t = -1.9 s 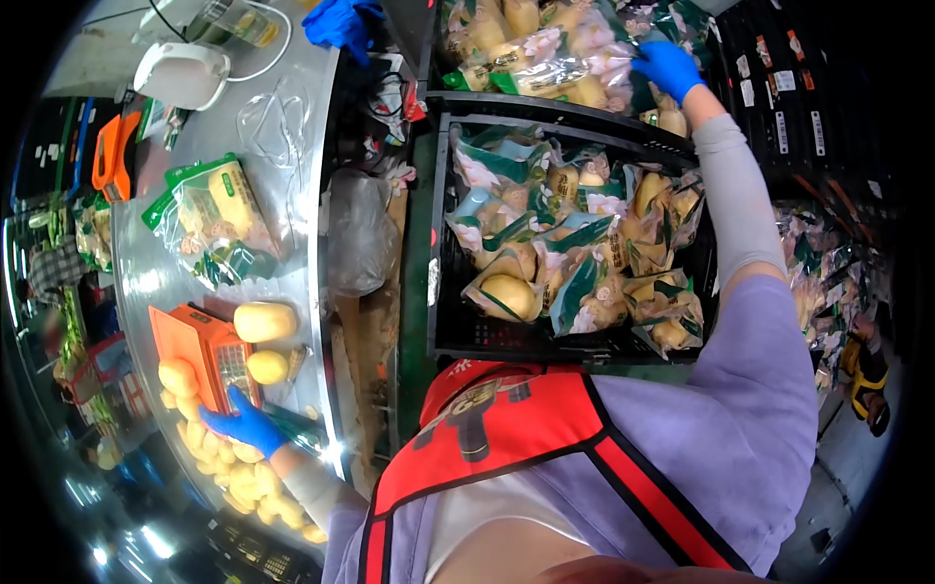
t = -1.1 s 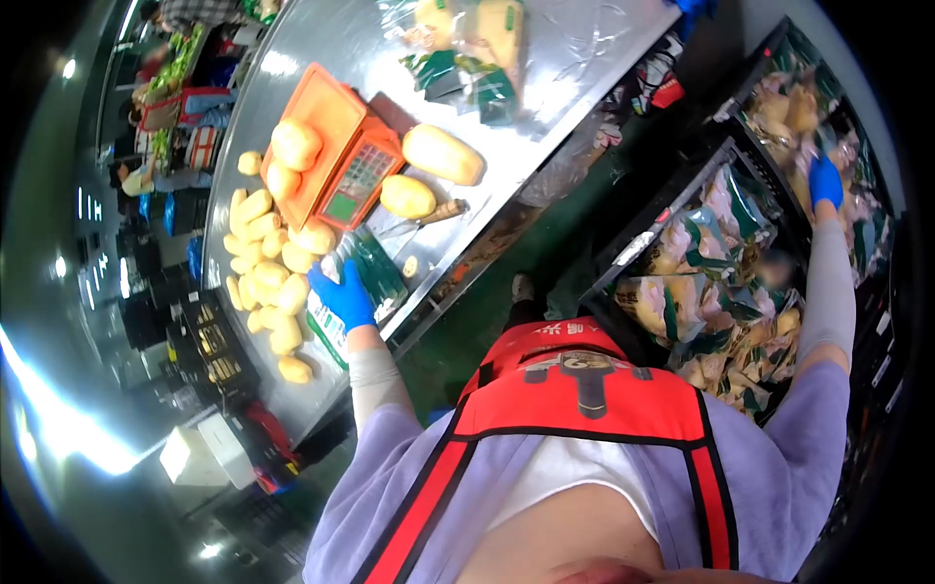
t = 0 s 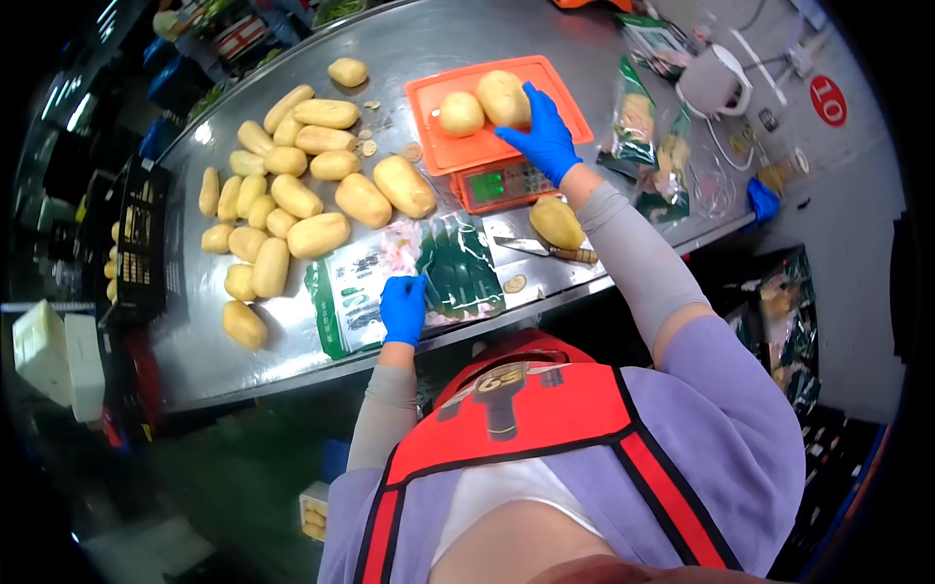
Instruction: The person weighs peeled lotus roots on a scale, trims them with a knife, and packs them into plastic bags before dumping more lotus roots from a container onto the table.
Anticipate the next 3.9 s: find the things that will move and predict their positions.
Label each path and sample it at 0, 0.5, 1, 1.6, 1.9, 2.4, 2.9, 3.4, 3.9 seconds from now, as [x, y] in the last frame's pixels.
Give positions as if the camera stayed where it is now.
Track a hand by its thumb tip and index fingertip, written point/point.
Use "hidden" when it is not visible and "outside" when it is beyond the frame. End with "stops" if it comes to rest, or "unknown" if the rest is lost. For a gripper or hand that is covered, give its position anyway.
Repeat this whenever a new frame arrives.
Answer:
large thick peeled lotus root: [503, 98] [512, 108] [425, 240] [436, 267] [424, 284] [415, 279] [405, 265] [370, 284] [365, 289]
green and clear printed plastic bag: [383, 289] [383, 289] [375, 297] [368, 303] [371, 303] [355, 300] [350, 282] [348, 283] [372, 286]
left hand: [422, 280]/[417, 288] [414, 294]/[412, 297] [411, 292]/[411, 294] [411, 287]/[408, 300] [405, 295]/[406, 298] [383, 282]/[382, 283] [399, 275]/[391, 276] [433, 270]/[424, 263] [380, 318]/[393, 316]
right hand: [499, 132]/[527, 82] [548, 98]/[515, 104] [449, 216]/[425, 231] [450, 274]/[443, 249] [449, 303]/[423, 250] [427, 290]/[402, 253] [407, 256]/[406, 260] [405, 293]/[388, 288] [395, 298]/[389, 297]

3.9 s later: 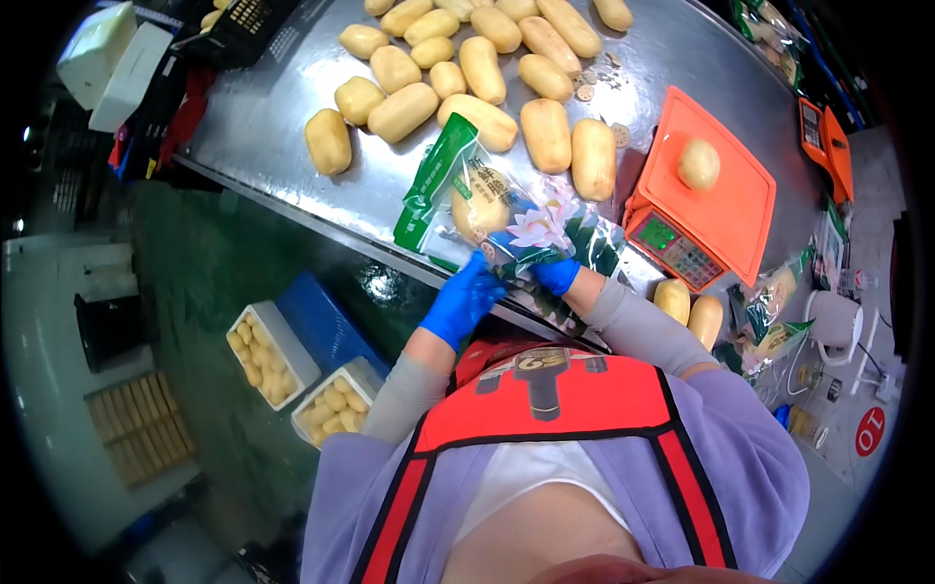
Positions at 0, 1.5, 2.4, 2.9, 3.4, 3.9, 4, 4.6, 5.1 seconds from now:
large thick peeled lotus root: [481, 209] [421, 190] [421, 190] [421, 190] [421, 190] [421, 190] [421, 190] [402, 211] [563, 352]
short round peeled lotus root: [698, 164] [684, 178] [543, 250] [545, 246] [543, 250] [514, 237] [509, 229] [442, 191] [626, 404]
green and clear printed plastic bag: [489, 212] [475, 213] [460, 206] [457, 204] [461, 207] [458, 204] [456, 204] [442, 195] [630, 395]
left hand: [484, 257]/[494, 263] [479, 266]/[482, 266] [478, 264]/[488, 268] [501, 301]/[503, 281] [541, 284]/[559, 244] [481, 255]/[487, 277] [481, 251]/[490, 272] [411, 236]/[426, 237] [628, 389]/[637, 391]
right hand: [504, 244]/[496, 234] [730, 185]/[696, 163] [566, 238]/[542, 237] [573, 248]/[554, 228] [567, 244]/[547, 229] [505, 249]/[510, 215] [497, 239]/[507, 213] [552, 242]/[559, 213] [655, 414]/[661, 374]

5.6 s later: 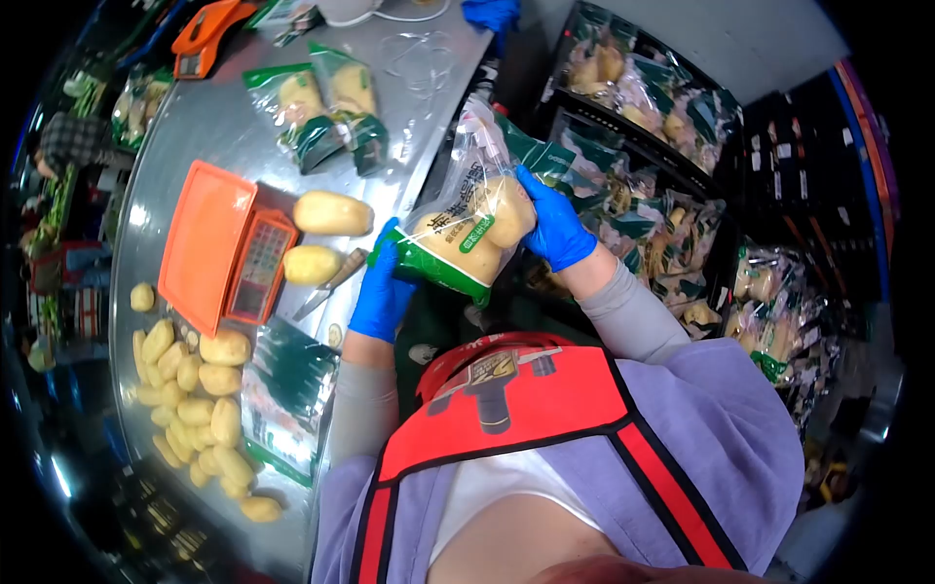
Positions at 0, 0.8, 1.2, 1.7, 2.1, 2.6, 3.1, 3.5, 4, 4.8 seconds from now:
large thick peeled lotus root: [454, 242] [709, 244] [604, 284] hidden hidden hidden hidden hidden hidden hidden
short round peeled lotus root: [505, 212] [741, 266] [639, 286] hidden hidden hidden hidden hidden hidden hidden
green and clear printed plastic bag: [473, 212] [740, 229] [650, 250] [586, 252] [552, 272] hidden hidden hidden hidden hidden
left hand: [385, 240]/[397, 222] [457, 213]/[460, 208] [558, 247]/[559, 233] [551, 229]/[548, 206] [415, 326]/[401, 310] [421, 513]/[419, 512] [454, 530]/[459, 526] [460, 532]/[462, 527] [453, 524]/[454, 518] [479, 537]/[492, 536]
right hand: [515, 172]/[494, 170] [771, 247]/[766, 233] [660, 259]/[661, 246] [597, 260]/[599, 256] [542, 156]/[543, 126] [341, 462]/[328, 450] [348, 502]/[342, 496] [334, 510]/[335, 503] [340, 513]/[339, 505] [398, 549]/[394, 548]

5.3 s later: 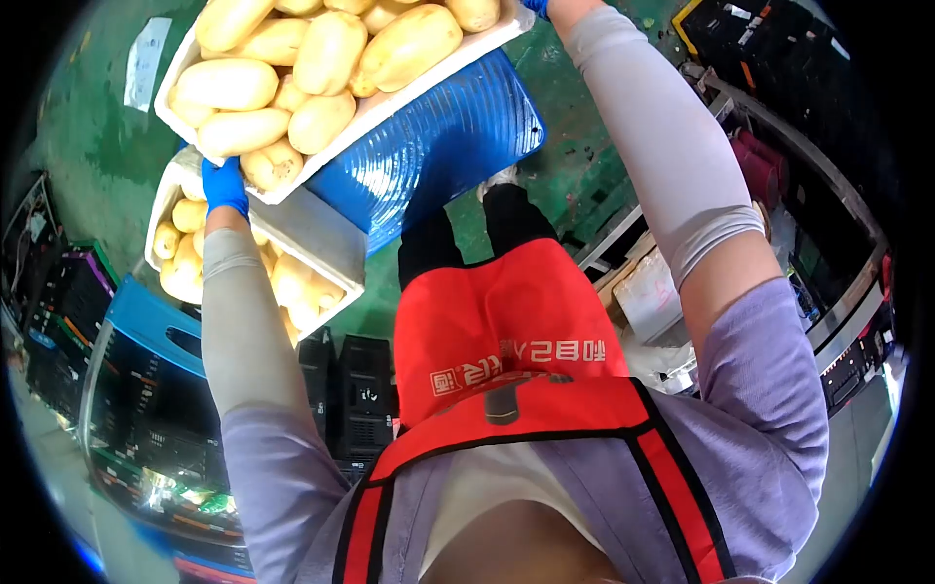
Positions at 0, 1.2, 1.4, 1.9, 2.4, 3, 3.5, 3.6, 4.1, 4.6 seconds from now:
white foam box: [333, 66] [467, 167] [525, 226] [751, 493] [696, 574] [740, 506] [756, 485] [756, 485] [750, 488] [719, 569]
left hand: [234, 146]/[224, 140] [300, 226]/[301, 209] [317, 291]/[309, 259] unknown
right hand: outside [644, 182]/[650, 139] [703, 282]/[715, 229] [725, 537]/[752, 494] [649, 569]/[676, 547] [630, 574]/[632, 538] [616, 489]/[634, 502] [609, 488]/[630, 499] [685, 538]/[701, 520] [660, 539]/[677, 517]

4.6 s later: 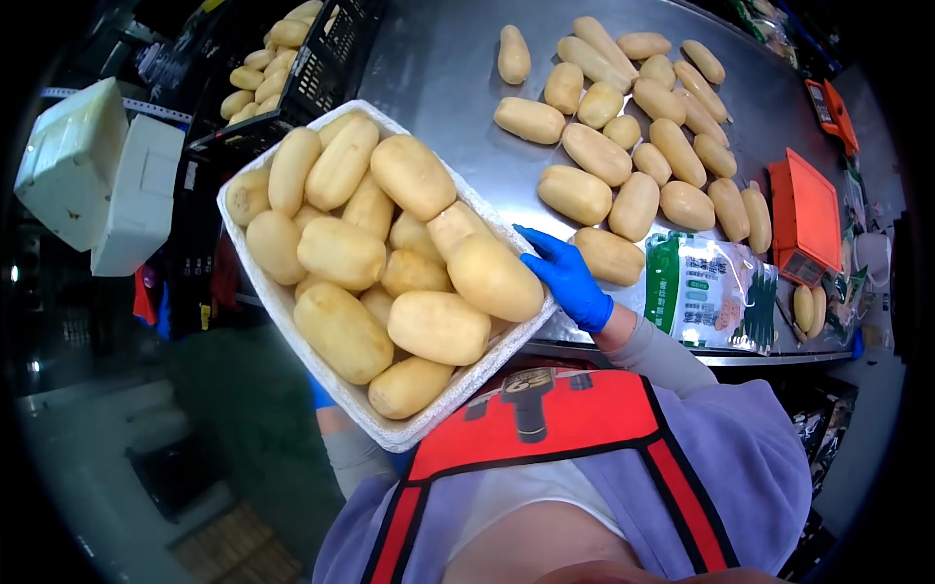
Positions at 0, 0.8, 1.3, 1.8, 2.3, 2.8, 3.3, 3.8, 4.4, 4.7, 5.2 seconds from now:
white foam box: [383, 272] [400, 206] [402, 156] [393, 145] [406, 139] [459, 108] [449, 102] [451, 80] [509, 56] [500, 31] [206, 220]
left hand: [306, 307]/[329, 289] [311, 185]/[304, 193] [356, 94]/[316, 107] [333, 95]/[316, 100] [356, 181]/[324, 142] [511, 88]/[432, 37] [353, 143]/[341, 125] [355, 148]/[328, 115] [385, 179]/[361, 165] [390, 199]/[372, 184] [355, 295]/[344, 271]
right hand: [522, 261]/[514, 231] [558, 189]/[534, 182] [531, 201]/[499, 197] [541, 217]/[533, 204] [536, 267]/[521, 276] [603, 155]/[582, 131] [577, 151]/[553, 137] [554, 157]/[547, 142] [553, 148]/[558, 137] [543, 132]/[554, 121] [309, 203]/[296, 174]

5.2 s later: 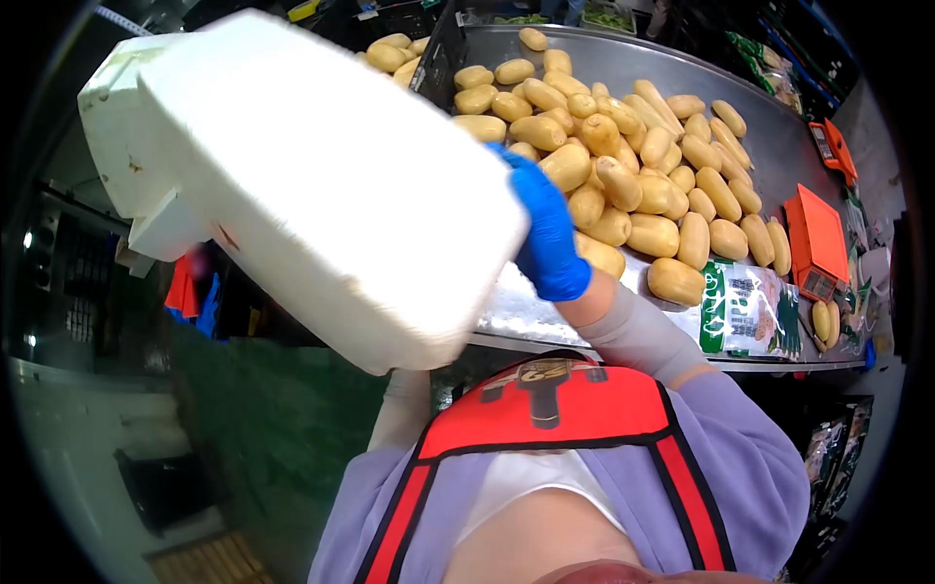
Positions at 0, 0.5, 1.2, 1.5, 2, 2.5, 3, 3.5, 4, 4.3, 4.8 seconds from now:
white foam box: [336, 190] [325, 248] [283, 243] stops
long plump peeled lotus root: [479, 130] [479, 130] [479, 130] [479, 130] [479, 130] [470, 120] [461, 126] [657, 81] [779, 263] [804, 265] [840, 224]
medium oblong peeled lotus root: hidden hidden [379, 242] [379, 242] [379, 242] [379, 242] [379, 242] [379, 242] [381, 230] [481, 262] [556, 278]
small oval peeled lotus root: hidden hidden [431, 288] [443, 272] [462, 244] [465, 213] stops
glossy oval peeled lotus root: hidden hidden [474, 268] [473, 268] [520, 232] stops
left hand: [447, 309]/[433, 286] [448, 325]/[434, 301] [444, 327]/[423, 304] [420, 350]/[403, 329] [367, 334]/[372, 338] [440, 290]/[407, 273] [439, 290]/[409, 272] [432, 283]/[396, 265] [404, 236]/[362, 228] [501, 275]/[458, 258] [582, 289]/[538, 276]
right hand: [514, 174]/[490, 152] [468, 236]/[456, 201] [305, 346]/[301, 278] [395, 318]/[380, 273] [479, 249]/[465, 227] [467, 148]/[465, 126] [470, 143]/[462, 107] [654, 102]/[649, 74] [774, 270]/[787, 254] [802, 273]/[812, 260] [833, 230]/[848, 220]

